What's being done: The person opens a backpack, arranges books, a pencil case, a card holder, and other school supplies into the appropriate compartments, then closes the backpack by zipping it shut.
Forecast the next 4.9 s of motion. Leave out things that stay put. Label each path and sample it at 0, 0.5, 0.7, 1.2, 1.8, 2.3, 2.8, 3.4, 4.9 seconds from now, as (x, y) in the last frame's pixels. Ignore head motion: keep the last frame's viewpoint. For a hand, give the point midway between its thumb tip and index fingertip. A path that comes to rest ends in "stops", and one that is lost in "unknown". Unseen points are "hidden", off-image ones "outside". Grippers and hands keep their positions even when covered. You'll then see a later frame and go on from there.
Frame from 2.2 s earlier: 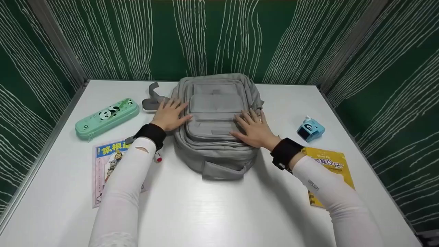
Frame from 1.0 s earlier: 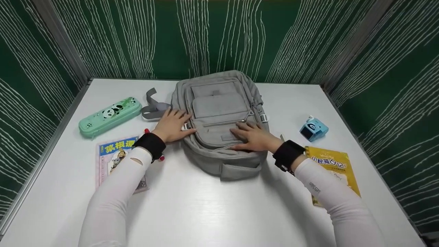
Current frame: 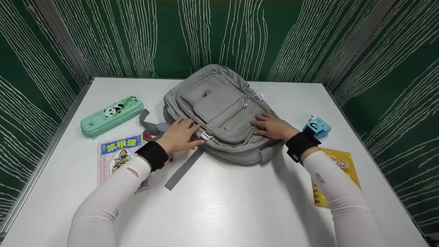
white marker with red cap: (162, 150) (176, 161) stops
right hand: (261, 126) (267, 121) (267, 121) (250, 124) (216, 148) (216, 149) (214, 148) (220, 149) (242, 153)

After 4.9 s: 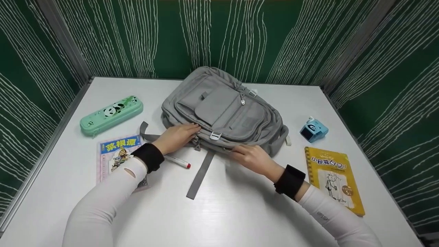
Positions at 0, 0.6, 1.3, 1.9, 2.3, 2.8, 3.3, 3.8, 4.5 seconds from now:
left hand: (206, 131) (205, 132) (205, 132) (206, 132) (206, 132) (214, 135) (251, 149) (246, 148) (231, 154)
right hand: (241, 153) (252, 157) (268, 157) (281, 154) (287, 151) (289, 151) stops

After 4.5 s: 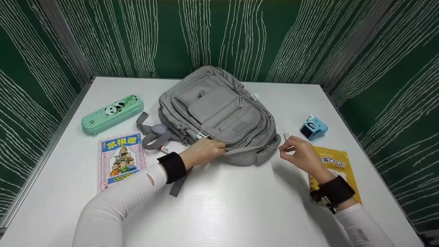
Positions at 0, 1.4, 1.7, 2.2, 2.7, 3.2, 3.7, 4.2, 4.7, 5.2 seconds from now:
gray backpack: (217, 115) (213, 119) (213, 119) (213, 119) (213, 119) (212, 124) stops
left hand: (230, 152) (192, 144) (195, 144) (228, 154) (235, 154) (224, 160) (213, 161) (213, 161) (213, 163) (214, 165)
right hand: (290, 150) (281, 156) (281, 155) (278, 152) (276, 151) (279, 147) (280, 142) (281, 129) (278, 118) (276, 112)

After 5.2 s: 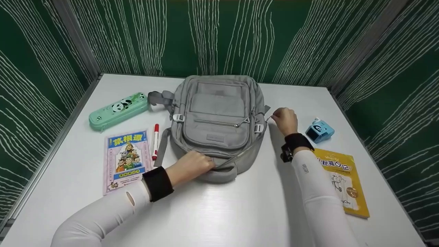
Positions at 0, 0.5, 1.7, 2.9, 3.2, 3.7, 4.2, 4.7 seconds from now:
left hand: (219, 165) (220, 164) (216, 163) (213, 160) (212, 159) (186, 147) (135, 153) (131, 162)
right hand: (282, 114) (281, 116) (239, 158) (241, 159) (241, 158) (242, 150) (245, 138) (244, 135)

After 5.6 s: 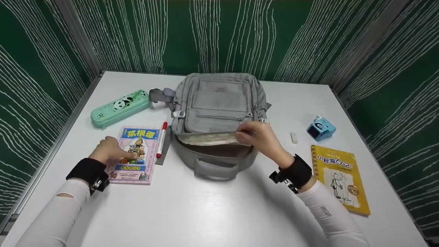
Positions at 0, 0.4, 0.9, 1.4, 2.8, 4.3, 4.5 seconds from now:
pink illustrated book: (135, 155) (136, 154) (134, 152) (131, 142) (173, 157) (214, 139) (213, 139)
left hand: (132, 148) (135, 152) (133, 150) (133, 136) (174, 148) (211, 125) (212, 126)
right hand: (245, 133) (244, 134) (245, 132) (247, 118) (249, 106) (251, 111) (252, 111)

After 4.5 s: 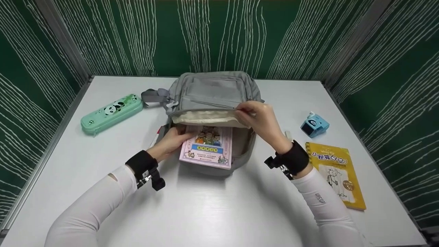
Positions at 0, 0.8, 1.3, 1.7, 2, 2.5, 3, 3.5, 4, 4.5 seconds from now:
pink illustrated book: (207, 141) (209, 138) (210, 139) (217, 138) (218, 137) (220, 140) (220, 140) hidden hidden hidden
left hand: (205, 128) (209, 126) (206, 144) (211, 138) (213, 134) (214, 141) (210, 125) stops
right hand: (244, 111) (243, 114) (243, 114) (244, 116) (243, 117) (244, 120) (244, 128) (243, 132) (256, 136) (303, 143)

